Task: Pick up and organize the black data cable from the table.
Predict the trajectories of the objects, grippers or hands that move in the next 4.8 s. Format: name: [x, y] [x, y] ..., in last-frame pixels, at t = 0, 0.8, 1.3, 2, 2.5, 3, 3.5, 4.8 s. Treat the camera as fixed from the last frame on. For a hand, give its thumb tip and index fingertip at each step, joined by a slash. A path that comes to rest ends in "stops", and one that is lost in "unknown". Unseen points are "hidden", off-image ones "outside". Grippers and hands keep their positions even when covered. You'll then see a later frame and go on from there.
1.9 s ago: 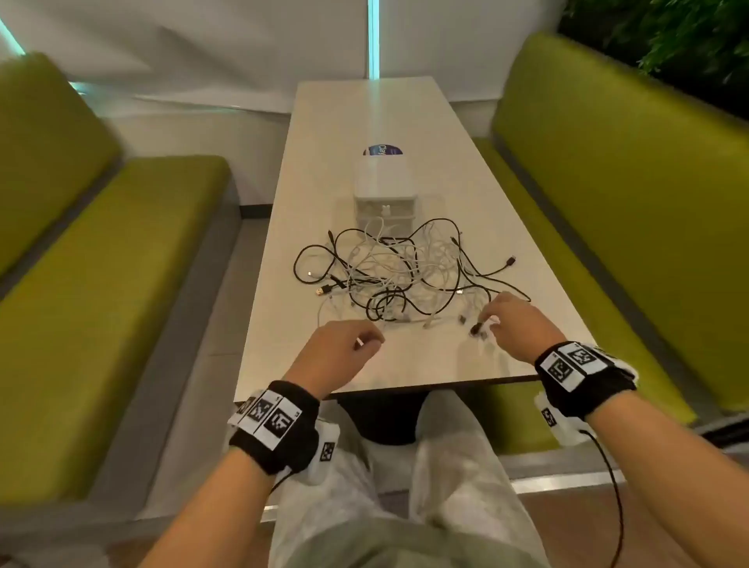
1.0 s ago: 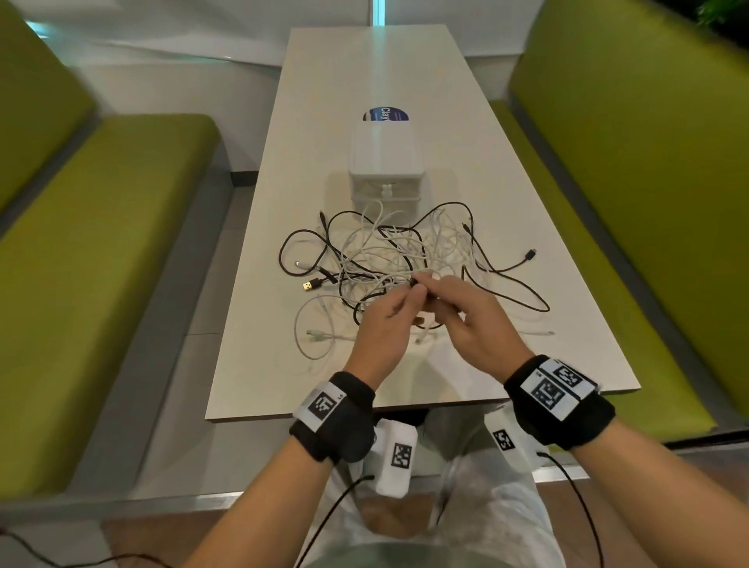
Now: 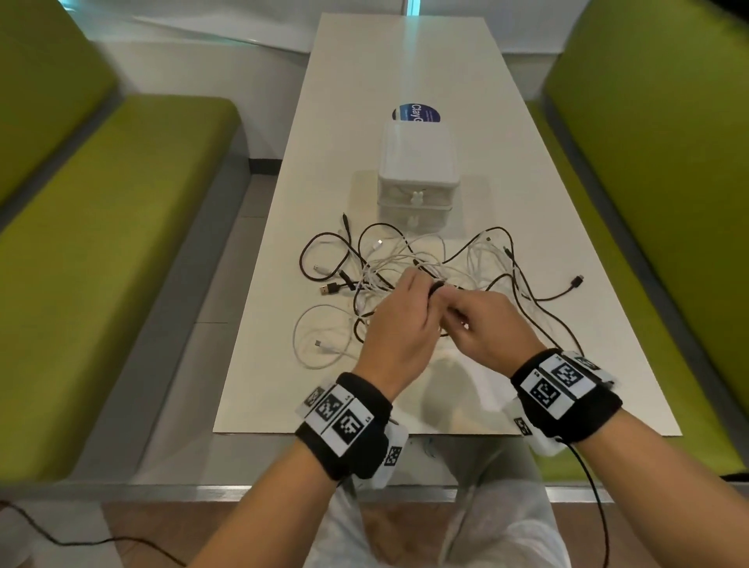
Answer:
thick black data cable: [431, 293] [435, 284] [435, 288] [432, 265] [430, 255] [428, 251] [461, 250] [412, 190]
tangle of white and thin black cables: [427, 269] [427, 269] [427, 269] [427, 269] [443, 282] [445, 275] [452, 281] [451, 280]
left hand: [447, 285]/[440, 302] [423, 275]/[417, 285] [444, 285]/[441, 288] [417, 247]/[418, 271] [424, 198]/[425, 217] [479, 284]/[488, 272] [451, 247]/[471, 235] [456, 238]/[464, 217]
right hand: [440, 308]/[442, 320] [446, 292]/[454, 312] [434, 298]/[442, 314] [438, 291]/[445, 305] [442, 272]/[460, 303] [439, 307]/[442, 305] [437, 295]/[443, 310] [432, 279]/[442, 305]

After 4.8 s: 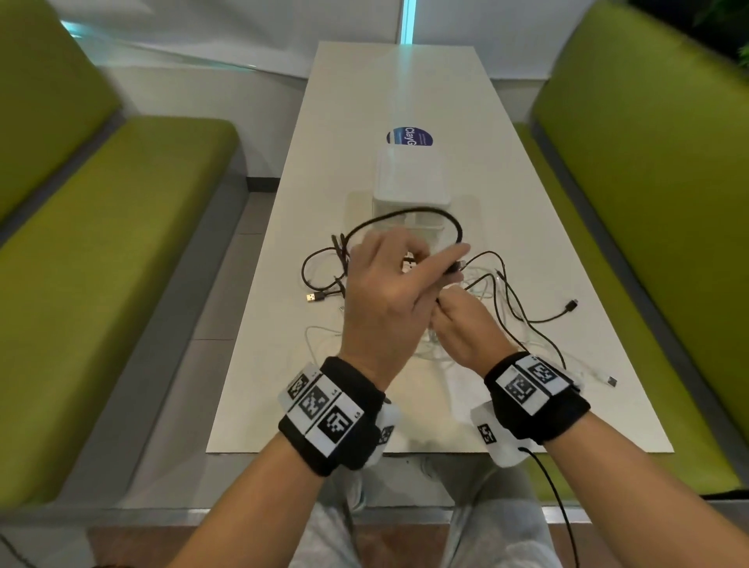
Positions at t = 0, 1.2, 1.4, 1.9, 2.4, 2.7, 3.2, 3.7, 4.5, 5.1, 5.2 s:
thick black data cable: [404, 213] [421, 267] [424, 274] [388, 239] [416, 242] [390, 252] [375, 245] [359, 240] [352, 244] [408, 304] [408, 308]
tangle of white and thin black cables: [442, 299] [435, 310] [433, 310] [433, 310] [434, 303] [438, 309] stops
left hand: [445, 259]/[452, 240] [424, 262]/[419, 274] [409, 251]/[406, 258] [440, 277]/[424, 290] [399, 275]/[391, 280] [432, 281]/[432, 277] [420, 285]/[427, 292] [421, 283]/[423, 283] [432, 303]/[434, 288] [426, 279]/[424, 272] [419, 284]/[426, 254]
right hand: [424, 298]/[434, 323] [422, 292]/[428, 273] [437, 292]/[442, 291] [440, 250]/[445, 261] [492, 240]/[491, 257] [467, 236]/[460, 244] [407, 310]/[406, 283] [405, 304]/[413, 273] [433, 254]/[418, 258] [483, 234]/[457, 218] [469, 233]/[444, 222]

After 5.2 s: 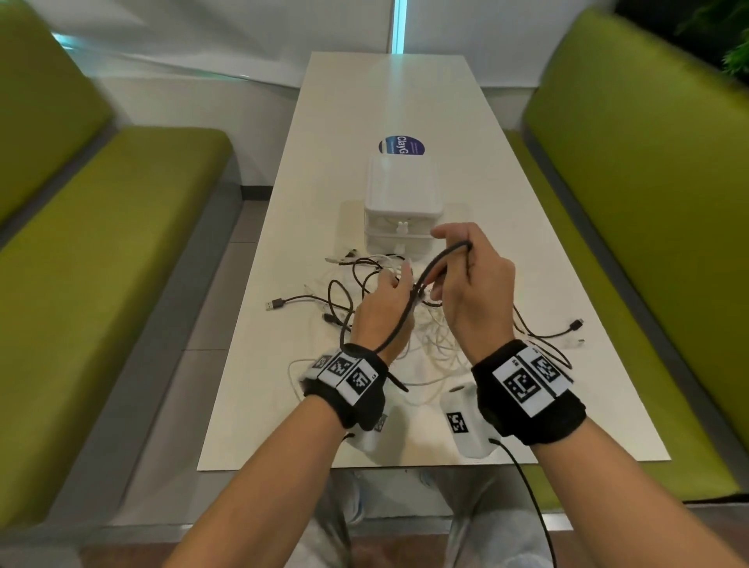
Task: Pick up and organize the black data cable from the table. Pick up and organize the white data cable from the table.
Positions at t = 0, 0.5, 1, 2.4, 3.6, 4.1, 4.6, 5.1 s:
thick black data cable: [400, 320] [314, 302] [303, 329] [322, 335] [365, 379] [376, 402] [364, 420] [368, 428]
tangle of white and thin black cables: [428, 321] [419, 328] [428, 328] [442, 357] stops
left hand: [412, 294]/[418, 264] [408, 311]/[422, 299] [403, 258]/[421, 268] [428, 281]/[429, 284] [401, 302]/[411, 334] [378, 285]/[390, 355] [374, 297]/[395, 369] [386, 298]/[401, 370]
right hand: [460, 245]/[434, 234] [417, 319]/[407, 269] [436, 320]/[420, 285] [431, 309]/[433, 265] [419, 366]/[409, 358] [449, 387]/[435, 390] [415, 383]/[411, 378] [373, 401]/[389, 434]

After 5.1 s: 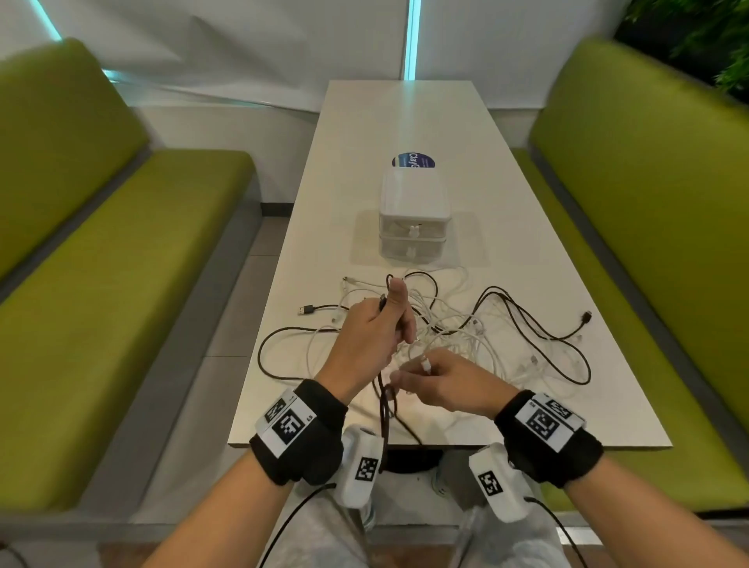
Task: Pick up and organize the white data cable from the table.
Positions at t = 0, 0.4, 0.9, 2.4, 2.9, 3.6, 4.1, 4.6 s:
thick black data cable: [384, 392] [395, 401] [375, 409] [374, 402] [365, 393] [359, 399] [371, 398] [385, 394]
white data cable: hidden hidden [420, 375] [424, 372] [400, 336] [435, 350] [405, 365] [411, 303]
left hand: [401, 275]/[413, 341] [390, 270]/[398, 334] [394, 264]/[409, 332] [397, 264]/[408, 329] [371, 257]/[387, 322] [376, 263]/[390, 327] [386, 263]/[398, 328] [431, 284]/[406, 314]
right hand: [388, 374]/[402, 403] [447, 411]/[473, 410] [395, 407]/[395, 378] [407, 403]/[422, 407] [389, 349]/[397, 353] [419, 371]/[422, 376] [385, 384]/[390, 384] [418, 298]/[399, 280]

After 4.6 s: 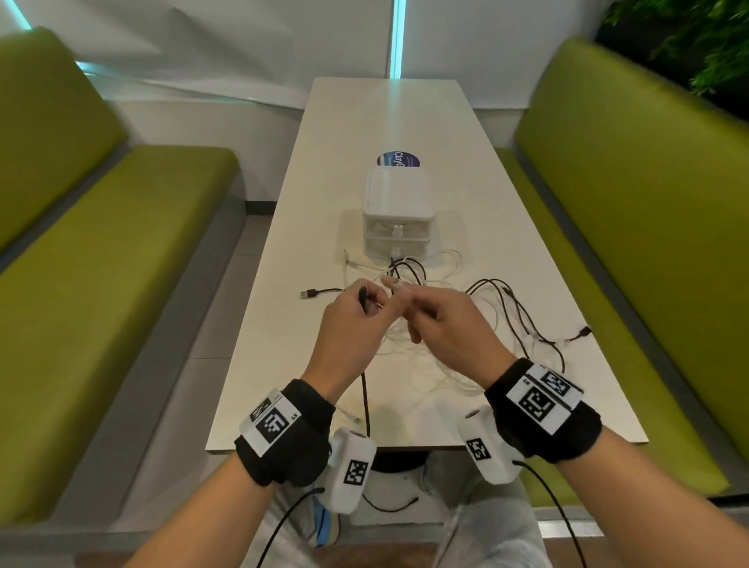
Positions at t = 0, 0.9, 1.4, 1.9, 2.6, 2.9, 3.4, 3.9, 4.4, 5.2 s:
thick black data cable: [365, 398] [362, 394] [364, 411] [347, 400] [358, 414] [346, 402] [356, 396] [373, 476] [353, 404] [327, 381]
white data cable: [392, 305] [390, 342] [415, 317] [375, 315] [405, 309] [377, 313] [343, 274] [424, 323] [355, 266] [254, 253]
tangle of white and thin black cables: [442, 305] [442, 305] [442, 305] [442, 305] [442, 305] [442, 305] [442, 305] [442, 305] [442, 305] [420, 296]
left hand: [411, 286]/[387, 315] [350, 246]/[358, 298] [418, 294]/[425, 315] [347, 256]/[360, 299] [404, 312]/[416, 309] [368, 272]/[371, 308] [333, 243]/[350, 255] [431, 328]/[430, 322] [359, 259]/[375, 283] [270, 231]/[302, 258]
right hand: [399, 299]/[380, 282] [412, 348]/[441, 373] [417, 330]/[425, 346] [411, 316]/[429, 351] [401, 323]/[400, 345] [418, 322]/[429, 351] [421, 316]/[426, 343] [414, 337]/[406, 345] [403, 325]/[412, 350] [380, 298]/[368, 290]

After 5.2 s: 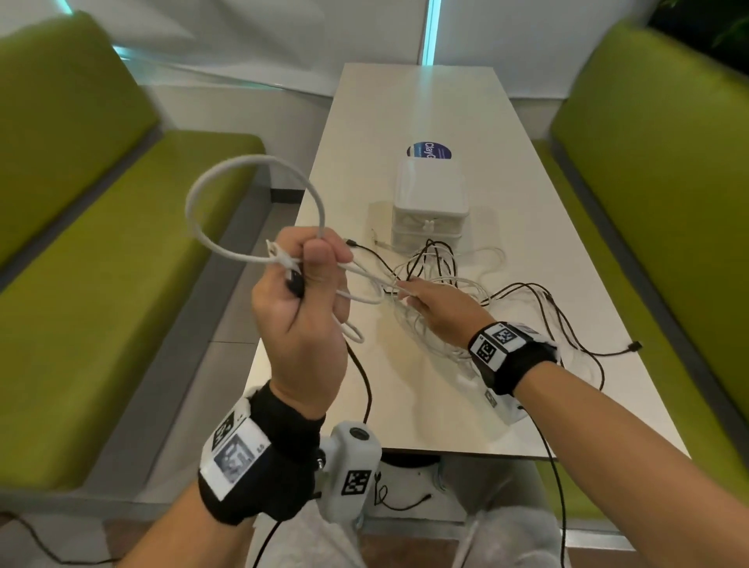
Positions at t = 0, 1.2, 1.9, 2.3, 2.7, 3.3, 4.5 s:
thick black data cable: [367, 392] [368, 440] [362, 439] [355, 433] [357, 417] [404, 408] [379, 423]
white data cable: [287, 246] [427, 400] [422, 410] [343, 414] [352, 417] [396, 405] [374, 423]
tangle of white and thin black cables: [456, 299] [470, 325] stops
second white data cable: hidden [499, 365] [499, 365] [499, 365] [499, 365] [481, 358] [446, 328]
left hand: [313, 228]/[344, 258] [448, 364]/[461, 378] [425, 322]/[426, 348] [390, 283]/[419, 324] [405, 281]/[405, 357] [476, 289]/[467, 351] [427, 327]/[418, 360]
right hand: [409, 296]/[396, 286] [454, 423]/[428, 442] [433, 537]/[422, 543] [470, 428]/[481, 442] [375, 473]/[347, 435] [477, 377]/[490, 377] [410, 316]/[394, 311]

